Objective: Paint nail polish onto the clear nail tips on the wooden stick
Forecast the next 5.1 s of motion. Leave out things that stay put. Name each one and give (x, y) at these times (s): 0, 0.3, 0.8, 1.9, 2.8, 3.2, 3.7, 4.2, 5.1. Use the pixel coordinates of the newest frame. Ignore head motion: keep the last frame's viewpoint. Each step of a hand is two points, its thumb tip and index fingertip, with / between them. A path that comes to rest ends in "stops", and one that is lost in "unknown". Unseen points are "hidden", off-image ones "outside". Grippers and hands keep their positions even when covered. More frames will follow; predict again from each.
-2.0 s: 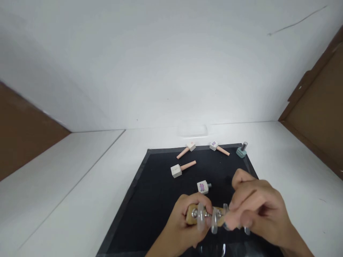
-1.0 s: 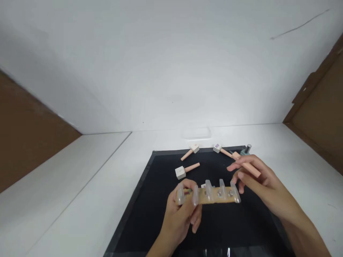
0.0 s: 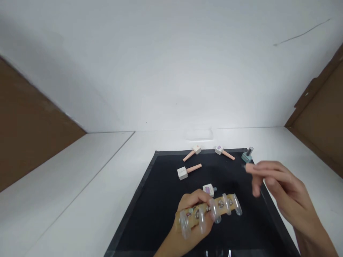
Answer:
wooden stick with clear nail tips: (211, 211) (218, 204) (223, 208) (226, 208) (226, 206) (225, 206) (222, 208) (223, 212) (223, 220)
pink nail polish brush cap: (260, 171) (257, 194) (258, 197) (251, 188) (254, 200) (254, 195) (255, 201) (254, 201) (251, 190)
left hand: (213, 208)/(207, 213) (218, 202)/(218, 208) (228, 206)/(225, 215) (232, 212)/(226, 216) (231, 210)/(225, 213) (229, 208)/(224, 212) (222, 206)/(221, 214) (225, 208)/(216, 215) (234, 217)/(213, 219)
right hand: (262, 179)/(249, 174) (265, 201)/(245, 207) (259, 200)/(247, 209) (252, 193)/(247, 204) (252, 198)/(247, 208) (252, 197)/(247, 208) (255, 199)/(248, 210) (254, 198)/(248, 211) (254, 194)/(245, 207)

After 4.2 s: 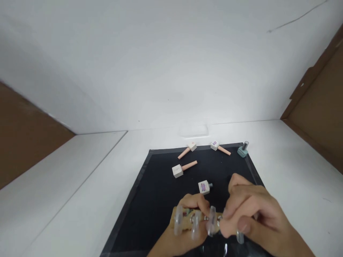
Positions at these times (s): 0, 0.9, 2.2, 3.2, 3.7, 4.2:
wooden stick with clear nail tips: (209, 221) (207, 233) (209, 230) (213, 227) (213, 230) (211, 233)
pink nail polish brush cap: (239, 216) (237, 201) (240, 198) (242, 203) (241, 194) (236, 203)
left hand: (211, 217)/(200, 226) (220, 229)/(196, 231) (213, 230)/(199, 232) (216, 234)/(206, 234) (218, 242)/(208, 240) (217, 241)/(205, 240)
right hand: (238, 215)/(232, 229) (239, 208)/(229, 224) (240, 212)/(231, 223) (239, 215)/(239, 230) (237, 199)/(235, 218) (237, 199)/(233, 219)

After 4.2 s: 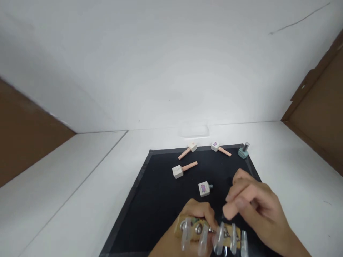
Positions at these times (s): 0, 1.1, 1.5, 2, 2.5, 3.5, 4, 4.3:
wooden stick with clear nail tips: (212, 233) (206, 206) (205, 197) (208, 206) (209, 215) (207, 219) (209, 220) (209, 221)
pink nail polish brush cap: (238, 202) (253, 170) (259, 178) (241, 188) (239, 192) (237, 196) (236, 198) (242, 189)
left hand: (219, 241)/(206, 240) (215, 200)/(200, 204) (214, 194)/(201, 191) (213, 210)/(205, 203) (212, 224)/(204, 211) (207, 227)/(202, 213) (209, 226)/(202, 214) (213, 229)/(206, 214)
right hand: (239, 198)/(235, 218) (257, 171)/(245, 174) (260, 174)/(247, 181) (239, 185)/(233, 190) (243, 193)/(234, 197) (239, 188)/(232, 194) (239, 191)/(231, 199) (243, 187)/(234, 197)

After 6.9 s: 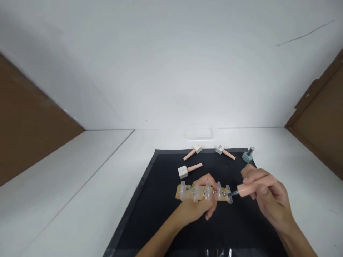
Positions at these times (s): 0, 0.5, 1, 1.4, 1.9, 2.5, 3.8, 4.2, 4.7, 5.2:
wooden stick with clear nail tips: (205, 193) (209, 197) (211, 198) (211, 198) (214, 199) (213, 199) (212, 196) (209, 195) (208, 197) (211, 202)
pink nail polish brush cap: (255, 186) (244, 192) (242, 193) (247, 183) (246, 187) (244, 189) (244, 185) (240, 191) (242, 186) (242, 185)
left hand: (222, 193)/(213, 193) (226, 203)/(215, 200) (231, 206)/(216, 201) (231, 206)/(217, 202) (226, 207)/(220, 203) (230, 208)/(219, 202) (224, 203)/(216, 199) (218, 202)/(213, 196) (218, 205)/(213, 200) (217, 213)/(214, 205)
right hand: (260, 188)/(249, 195) (247, 190)/(237, 200) (245, 189)/(236, 200) (246, 187)/(236, 196) (246, 191)/(237, 200) (247, 189)/(237, 200) (245, 191)/(235, 198) (246, 193)/(234, 200) (246, 190)/(235, 197) (245, 186)/(237, 196)

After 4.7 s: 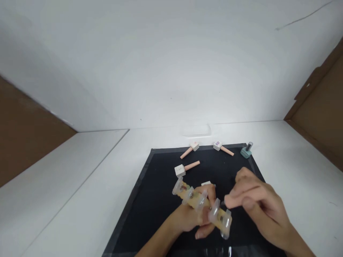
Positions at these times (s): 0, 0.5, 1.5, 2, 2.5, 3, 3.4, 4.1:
wooden stick with clear nail tips: (202, 207) (204, 213) (209, 217) (202, 211) (201, 206) (200, 206) (203, 214) (194, 197)
pink nail polish brush cap: (243, 197) (244, 194) (244, 197) (241, 202) (245, 199) (240, 204) (250, 192) (227, 176)
left hand: (213, 218)/(208, 209) (212, 230)/(209, 215) (219, 240)/(216, 222) (214, 228)/(208, 214) (207, 219)/(203, 208) (203, 220)/(202, 212) (210, 234)/(207, 219) (216, 198)/(208, 193)
right hand: (249, 203)/(234, 213) (248, 196)/(237, 209) (241, 192)/(240, 211) (245, 200)/(237, 216) (249, 204)/(226, 206) (245, 204)/(227, 209) (253, 197)/(237, 210) (224, 175)/(216, 177)

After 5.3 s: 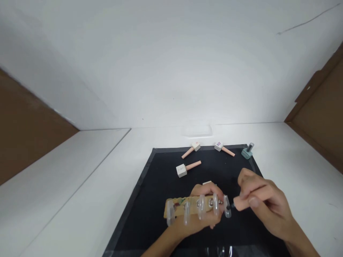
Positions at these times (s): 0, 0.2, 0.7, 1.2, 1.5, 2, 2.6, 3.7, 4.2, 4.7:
wooden stick with clear nail tips: (198, 206) (200, 206) (202, 205) (204, 205) (205, 207) (206, 207) (204, 199) (200, 198) (200, 201) (201, 201)
pink nail polish brush cap: (252, 198) (256, 202) (256, 205) (255, 203) (252, 202) (253, 201) (250, 194) (253, 202) (253, 197) (253, 193)
left hand: (231, 211)/(218, 207) (232, 212)/(219, 208) (226, 210)/(221, 208) (227, 208)/(224, 209) (227, 209)/(225, 208) (225, 207)/(224, 209) (231, 210)/(220, 203) (229, 217)/(216, 204) (229, 226)/(217, 211) (230, 223)/(217, 211)
right hand: (253, 197)/(243, 212) (256, 200)/(246, 215) (255, 203)/(247, 215) (246, 201)/(248, 212) (242, 198)/(247, 210) (242, 195)/(247, 209) (251, 196)/(245, 210) (253, 203)/(244, 216) (253, 202)/(246, 213) (252, 198)/(245, 210)

